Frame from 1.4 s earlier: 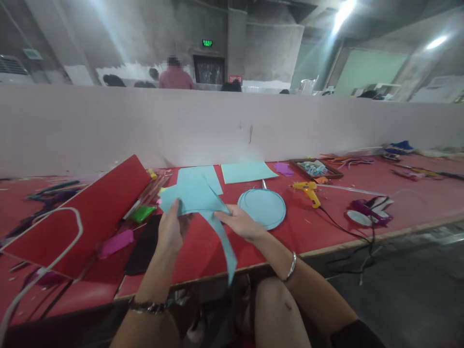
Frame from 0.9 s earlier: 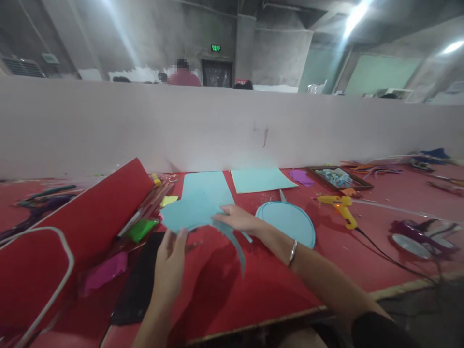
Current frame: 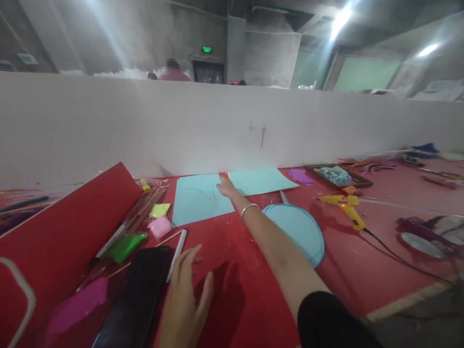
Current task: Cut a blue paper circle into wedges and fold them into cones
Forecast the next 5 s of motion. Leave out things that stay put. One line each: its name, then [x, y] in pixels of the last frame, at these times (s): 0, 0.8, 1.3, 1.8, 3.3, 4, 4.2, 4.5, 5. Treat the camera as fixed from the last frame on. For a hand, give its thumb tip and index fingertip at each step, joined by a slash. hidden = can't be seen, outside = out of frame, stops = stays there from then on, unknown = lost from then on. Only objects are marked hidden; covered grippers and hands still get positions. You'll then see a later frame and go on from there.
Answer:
round blue paper stack: [297, 232] [294, 235] [292, 227] [275, 325] [262, 276] [261, 275] [260, 276] [253, 271] [253, 273]
left hand: [204, 270]/[201, 247] [212, 273]/[214, 256] [219, 291]/[223, 260] outside/[266, 331] [236, 281]/[231, 266] [232, 281]/[228, 264] [232, 283]/[227, 265] [277, 312]/[278, 281] outside/[285, 300]
right hand: [214, 184]/[216, 181] [306, 278]/[287, 239] [309, 251]/[287, 242] outside [290, 269]/[291, 272] [288, 266]/[290, 266] stops

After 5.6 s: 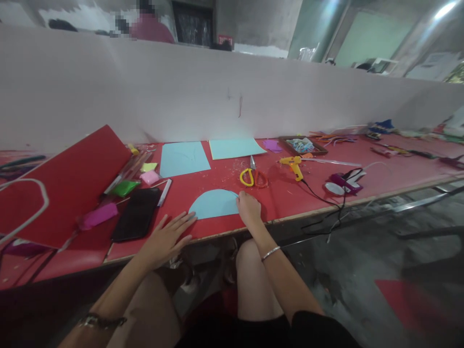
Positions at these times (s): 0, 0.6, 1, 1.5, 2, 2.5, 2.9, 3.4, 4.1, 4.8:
round blue paper stack: [215, 203] [217, 203] [218, 204] [218, 204] [216, 202] [227, 194] [225, 203] [217, 200] [213, 205] [216, 203]
round blue paper stack: hidden hidden hidden hidden hidden [203, 210] [201, 220] [193, 211] [192, 215] [195, 216]
left hand: [193, 237]/[198, 219] [187, 234]/[193, 220] [186, 230]/[192, 221] [185, 230]/[190, 223] [197, 214]/[192, 192] [192, 212]/[198, 199] [182, 215]/[194, 219] [193, 199]/[195, 197] [198, 192]/[202, 185] [199, 192]/[202, 185]
right hand: [240, 199]/[241, 198] [213, 228]/[212, 220] [247, 221]/[242, 215] [247, 217]/[246, 210] [234, 213]/[236, 196] [234, 219]/[229, 216] [226, 197]/[230, 186] [223, 186]/[227, 196] [224, 194]/[225, 202] [228, 196]/[229, 204]

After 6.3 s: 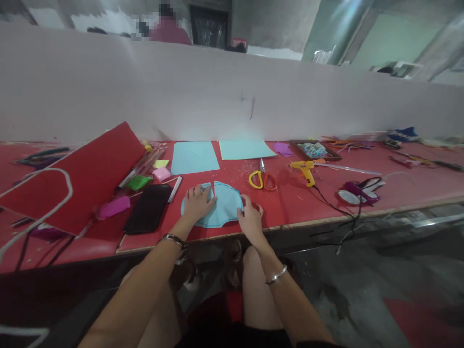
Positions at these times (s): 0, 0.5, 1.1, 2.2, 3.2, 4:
round blue paper stack: [227, 201] [227, 202] [230, 203] [233, 203] [244, 191] [216, 206]
round blue paper stack: [202, 209] [202, 209] [203, 205] [201, 197] [195, 195] [195, 195]
left hand: [215, 197]/[209, 186] [215, 197]/[209, 186] [214, 197]/[209, 186] [216, 213]/[213, 201] [235, 213]/[234, 208] [205, 192]/[187, 208]
right hand: [241, 209]/[241, 197] [240, 209]/[237, 197] [243, 211]/[237, 200] [244, 212]/[237, 211] [254, 208]/[249, 198] [226, 190]/[223, 184]

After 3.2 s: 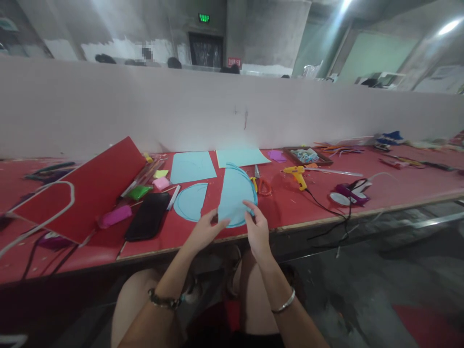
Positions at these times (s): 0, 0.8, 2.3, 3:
round blue paper stack: [236, 196] [208, 208] [193, 206] [175, 173]
yellow and red scissors: [259, 183] [259, 183] [247, 173] [219, 192]
left hand: [228, 217]/[228, 212] [197, 196]/[182, 211] [182, 206]/[175, 223] [160, 179]/[160, 192]
right hand: [246, 211]/[242, 202] [217, 194]/[214, 189] [243, 183]/[248, 186] [211, 202]/[218, 205]

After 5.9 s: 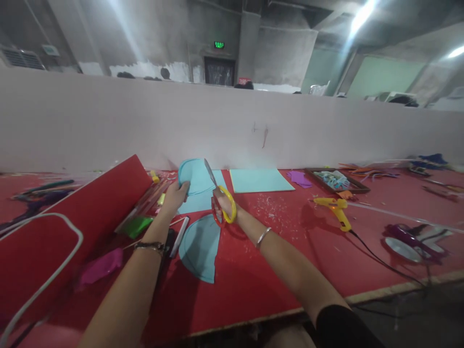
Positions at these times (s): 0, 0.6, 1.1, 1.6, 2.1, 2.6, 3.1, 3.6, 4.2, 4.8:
round blue paper stack: [196, 177] [205, 200] [222, 221] [218, 230] [202, 240] [211, 257] [215, 257] [217, 263] [216, 236] [203, 243]
yellow and red scissors: [220, 194] [242, 196] [250, 198] stops
left hand: [188, 183]/[186, 191] [193, 202]/[187, 211] [212, 217]/[202, 232] [211, 227]/[200, 243] [198, 242]/[194, 248] [204, 262]/[203, 267] [205, 262]/[201, 271] [208, 265]/[201, 273] [206, 260]/[201, 280] [211, 264]/[202, 275]
right hand: [212, 181]/[215, 201] [239, 197]/[247, 208] [247, 197]/[249, 197] [227, 196]/[223, 206] [226, 189]/[226, 203] unknown

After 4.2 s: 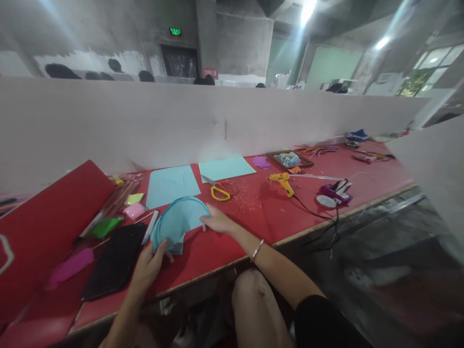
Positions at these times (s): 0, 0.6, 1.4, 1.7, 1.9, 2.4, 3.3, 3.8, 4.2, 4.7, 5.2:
round blue paper stack: [179, 220] [167, 228] [207, 226] [209, 224] [208, 227] [208, 230] [205, 226] [204, 226] [203, 227] [195, 228] [190, 230]
left hand: [169, 239]/[169, 257] [174, 241]/[169, 252] [200, 236]/[197, 246] [199, 238]/[198, 242] [199, 238]/[198, 243] [197, 236]/[199, 249] [196, 236]/[195, 240] [195, 234]/[193, 243] [194, 235]/[192, 245] [183, 237]/[184, 246] [177, 240]/[179, 251]
right hand: [201, 218]/[197, 214] [173, 252]/[174, 234] [209, 228]/[207, 226] [211, 224]/[208, 224] [208, 230]/[207, 225] [206, 232]/[207, 226] [213, 224]/[211, 225] [211, 225]/[211, 226] [213, 224]/[217, 230] [209, 227]/[214, 242] [206, 231]/[211, 245]

